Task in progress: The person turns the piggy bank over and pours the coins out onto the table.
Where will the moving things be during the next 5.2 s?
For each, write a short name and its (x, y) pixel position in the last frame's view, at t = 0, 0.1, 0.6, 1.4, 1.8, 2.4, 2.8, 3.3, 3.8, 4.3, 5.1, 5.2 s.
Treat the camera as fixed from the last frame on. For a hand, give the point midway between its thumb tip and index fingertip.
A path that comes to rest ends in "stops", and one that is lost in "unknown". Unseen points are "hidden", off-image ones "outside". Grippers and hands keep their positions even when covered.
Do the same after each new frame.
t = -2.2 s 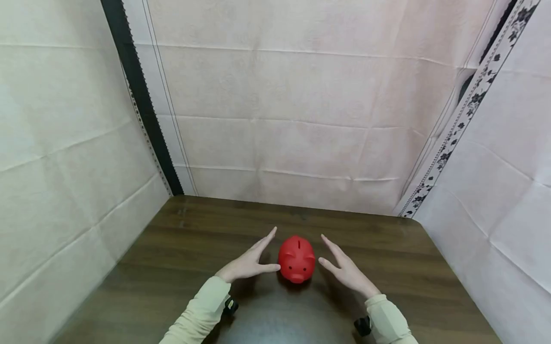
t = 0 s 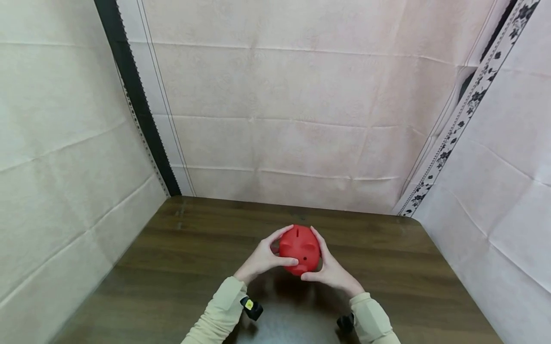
red piggy bank: (299, 250) (299, 251) (299, 256) (300, 257) (302, 253) (302, 257) (300, 258) (303, 254) (303, 256) (305, 259) stops
right hand: (304, 250) (303, 251) (298, 257) (303, 256) (309, 252) (305, 257) (301, 260) (308, 257) (310, 258) (310, 262) stops

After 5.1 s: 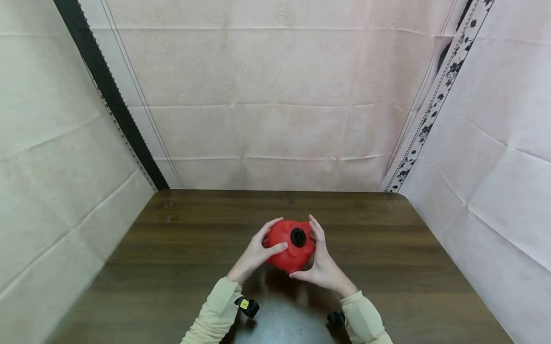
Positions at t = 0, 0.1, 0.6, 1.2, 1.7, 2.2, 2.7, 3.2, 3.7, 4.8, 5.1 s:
red piggy bank: (289, 246) (290, 245) (292, 246) (294, 245) (293, 248) (293, 252) (290, 254) (293, 259) stops
black round stopper: (298, 237) (297, 235) (293, 235) (294, 234) (294, 237) (296, 240) (296, 243) (297, 248) (298, 251) (296, 247) (302, 244)
left hand: (283, 231) (281, 230) (279, 230) (286, 231) (287, 234) (289, 237) (289, 239) (290, 242) (291, 243) (290, 240) (286, 239)

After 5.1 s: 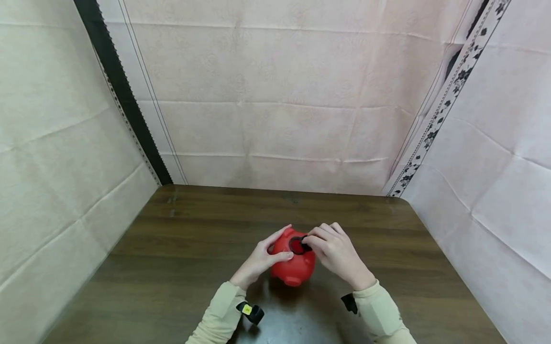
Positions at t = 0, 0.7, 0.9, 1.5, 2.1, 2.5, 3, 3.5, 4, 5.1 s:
red piggy bank: (293, 258) (287, 257) (285, 256) (283, 255) (283, 256) (284, 256) (283, 255) (284, 254) (293, 252) (285, 234)
black round stopper: (306, 244) (317, 237) (321, 237) (337, 242) (351, 251) (351, 260) (351, 265) stops
left hand: (289, 238) (282, 239) (280, 238) (276, 236) (276, 238) (277, 238) (277, 238) (277, 237) (286, 238) (274, 227)
right hand: (304, 243) (315, 237) (318, 236) (335, 242) (348, 250) (350, 259) (349, 264) (329, 243) (296, 241) (303, 229)

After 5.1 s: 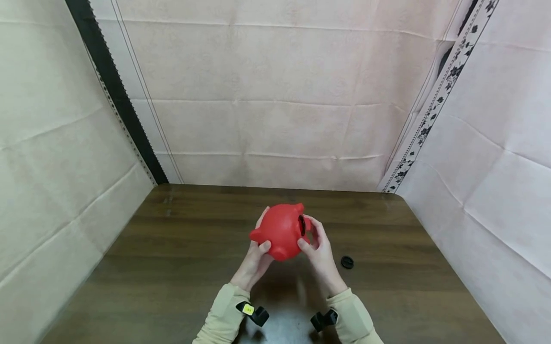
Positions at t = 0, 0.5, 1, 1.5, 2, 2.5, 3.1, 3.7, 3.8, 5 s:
red piggy bank: (282, 231) (284, 234) (283, 242) (291, 230) (289, 233) (289, 239) (293, 228) stops
left hand: (270, 225) (278, 230) (287, 237) (281, 230) (281, 228) (280, 232) (287, 234) (287, 240) (287, 240) (287, 229)
right hand: (299, 226) (287, 235) (281, 244) (292, 233) (296, 228) (294, 237) (298, 233) (297, 239) (297, 239) (299, 231)

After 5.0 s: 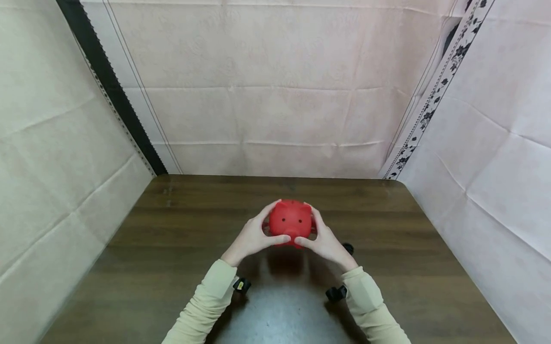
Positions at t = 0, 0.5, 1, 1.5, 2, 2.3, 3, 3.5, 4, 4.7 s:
red piggy bank: (291, 223) (291, 220) (292, 219) (290, 229) (289, 240) (289, 234) (293, 216) (291, 217) (290, 234) (293, 222)
right hand: (297, 222) (298, 228) (298, 227) (295, 226) (295, 234) (294, 228) (296, 225) (295, 226) (295, 229) (301, 220)

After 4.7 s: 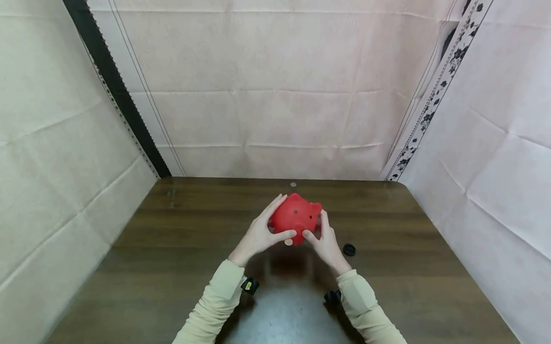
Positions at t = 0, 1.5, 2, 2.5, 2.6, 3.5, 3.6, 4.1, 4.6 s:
red piggy bank: (295, 219) (288, 241) (292, 216) (294, 222) (294, 222) (291, 237) (291, 242) (292, 227) (292, 221)
left hand: (288, 214) (281, 231) (281, 224) (283, 231) (283, 230) (281, 233) (281, 233) (282, 222) (281, 230)
right hand: (303, 218) (295, 232) (300, 223) (299, 228) (299, 227) (296, 231) (296, 231) (299, 220) (300, 229)

